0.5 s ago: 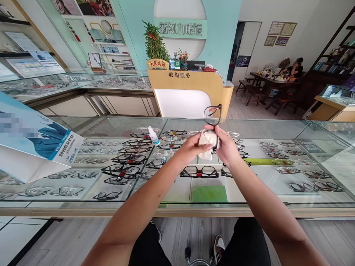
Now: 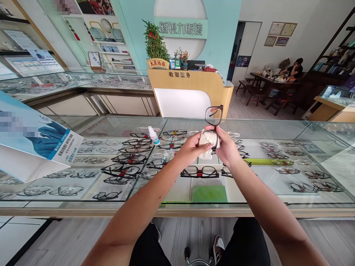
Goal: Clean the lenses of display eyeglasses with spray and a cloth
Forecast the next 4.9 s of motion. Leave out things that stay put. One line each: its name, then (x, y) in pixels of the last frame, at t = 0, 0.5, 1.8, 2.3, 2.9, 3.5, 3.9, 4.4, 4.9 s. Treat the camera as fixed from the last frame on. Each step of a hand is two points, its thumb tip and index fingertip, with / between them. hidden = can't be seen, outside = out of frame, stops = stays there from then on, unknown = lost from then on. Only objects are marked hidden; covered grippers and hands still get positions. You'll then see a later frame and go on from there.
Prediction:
left hand: (216, 145)/(213, 138) (213, 137)/(210, 144) (215, 144)/(211, 141) (216, 146)/(212, 140) (217, 145)/(211, 140) (207, 132)/(208, 142) (206, 134)/(208, 144) (215, 144)/(214, 139) (219, 146)/(212, 139)
right hand: (215, 125)/(205, 129) (213, 126)/(202, 131) (209, 131)/(199, 135) (211, 128)/(203, 133) (210, 128)/(202, 133) (208, 129)/(199, 136) (210, 128)/(202, 133) (215, 124)/(205, 132) (211, 127)/(203, 135)

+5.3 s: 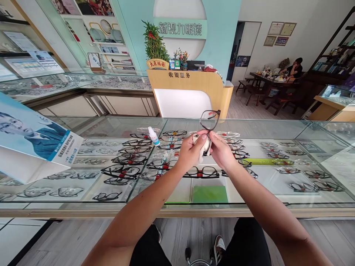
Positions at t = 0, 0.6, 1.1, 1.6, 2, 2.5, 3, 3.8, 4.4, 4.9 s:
gray-framed eyeglasses: (208, 132) (218, 123) (211, 132) (211, 137) (211, 138) (207, 132) (199, 125) (200, 122) (207, 70) (210, 63)
cream cleaning cloth: (202, 146) (189, 135) (188, 133) (191, 135) (192, 136) (185, 134) (177, 132) (181, 132) (175, 118) (163, 90)
left hand: (208, 134)/(207, 142) (190, 122)/(193, 124) (197, 133)/(192, 127) (202, 139)/(201, 118) (203, 141)/(201, 121) (199, 135)/(190, 117) (193, 130)/(177, 115) (194, 130)/(179, 113) unknown
right hand: (209, 130)/(198, 137) (221, 122)/(213, 126) (213, 128)/(208, 141) (209, 137)/(209, 150) (211, 139)/(209, 151) (221, 128)/(218, 125) (209, 135)/(217, 118) (210, 131)/(219, 111) (224, 95)/(245, 48) (230, 92)/(259, 31)

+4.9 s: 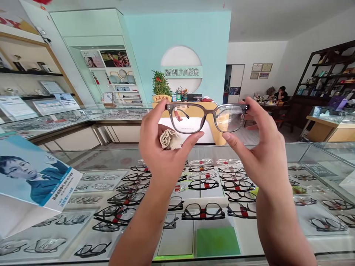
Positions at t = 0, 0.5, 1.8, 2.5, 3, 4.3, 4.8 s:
cream cleaning cloth: (170, 140) (176, 137) (178, 139) (177, 138) (178, 138) (177, 139) (173, 131)
left hand: (200, 131)/(169, 98) (205, 133)/(174, 102) (207, 132)/(179, 101) (206, 130)/(179, 101) (206, 130)/(178, 101) (207, 131)/(177, 102) (200, 131)/(175, 103)
right hand: (226, 136)/(242, 96) (227, 132)/(239, 97) (225, 133)/(238, 102) (225, 133)/(236, 101) (226, 133)/(237, 101) (226, 133)/(237, 102) (226, 133)/(237, 98)

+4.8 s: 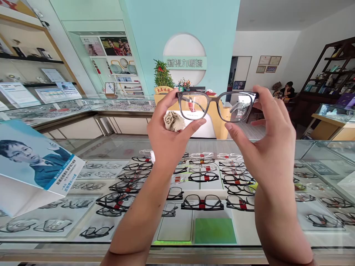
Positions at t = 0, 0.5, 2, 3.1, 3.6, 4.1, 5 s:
gray-framed eyeglasses: (214, 105) (214, 105) (213, 105) (219, 109) (221, 109) (221, 110) (228, 121)
cream cleaning cloth: (174, 121) (175, 122) (173, 127) (176, 126) (178, 126) (178, 126) (192, 132)
left hand: (202, 122)/(177, 91) (202, 123)/(178, 91) (205, 119)/(174, 88) (207, 123)/(180, 89) (209, 128)/(179, 90) (210, 127)/(181, 90) (219, 135)/(204, 100)
right hand: (230, 124)/(245, 85) (231, 125)/(244, 86) (231, 125)/(245, 88) (264, 102)/(249, 98) (269, 103)/(249, 98) (269, 103)/(250, 100) (229, 124)/(223, 126)

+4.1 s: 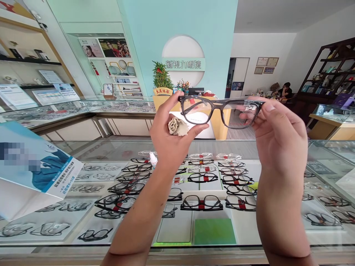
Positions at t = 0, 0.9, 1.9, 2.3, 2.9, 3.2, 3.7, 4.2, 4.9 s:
gray-framed eyeglasses: (219, 111) (227, 122) (227, 128) (232, 129) (216, 117) (210, 119) (216, 139) (210, 182) (209, 186)
cream cleaning cloth: (177, 127) (191, 133) (185, 134) (188, 134) (195, 131) (190, 127) (198, 134) (194, 165) (193, 165)
left hand: (209, 128)/(180, 92) (217, 136)/(202, 101) (220, 146)/(201, 105) (220, 148)/(202, 109) (222, 125)/(213, 128) (213, 120)/(203, 124) (212, 140)/(205, 140) (205, 182)/(206, 180) (203, 182)/(204, 176)
right hand: (265, 105)/(247, 101) (227, 124)/(221, 126) (224, 129)/(222, 136) (225, 131)/(225, 136) (214, 123)/(209, 123) (209, 128)/(201, 126) (233, 118)/(251, 141) (243, 115)/(269, 143) (242, 113)/(262, 139)

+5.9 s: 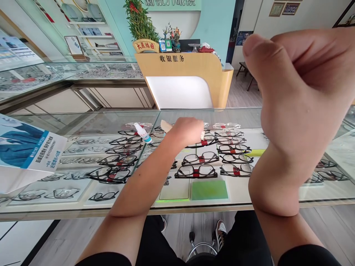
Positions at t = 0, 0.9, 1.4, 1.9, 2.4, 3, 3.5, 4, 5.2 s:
cream cleaning cloth: (182, 130) (160, 83) (162, 85) (161, 83) (165, 85) (122, 71) (157, 81) (142, 121) (203, 193)
black eyeglasses with red tag: (202, 142) hidden hidden (190, 46) (198, 45) (136, 3) hidden hidden (217, 129)
left hand: (197, 140)/(198, 139) (200, 76)/(191, 84) (202, 74)/(195, 80) (190, 72)/(187, 80) (202, 72)/(193, 82) (144, 28)/(154, 54) (198, 58)/(190, 74) (176, 103)/(173, 89) (180, 149)/(177, 152)
right hand: (259, 45)/(306, 96) (204, 79)/(213, 96) (199, 79)/(214, 96) (248, 48)/(239, 57) (218, 69)/outside (227, 76)/(227, 65) (186, 92)/(181, 61) (179, 109)/(163, 89) (207, 123)/(203, 115)

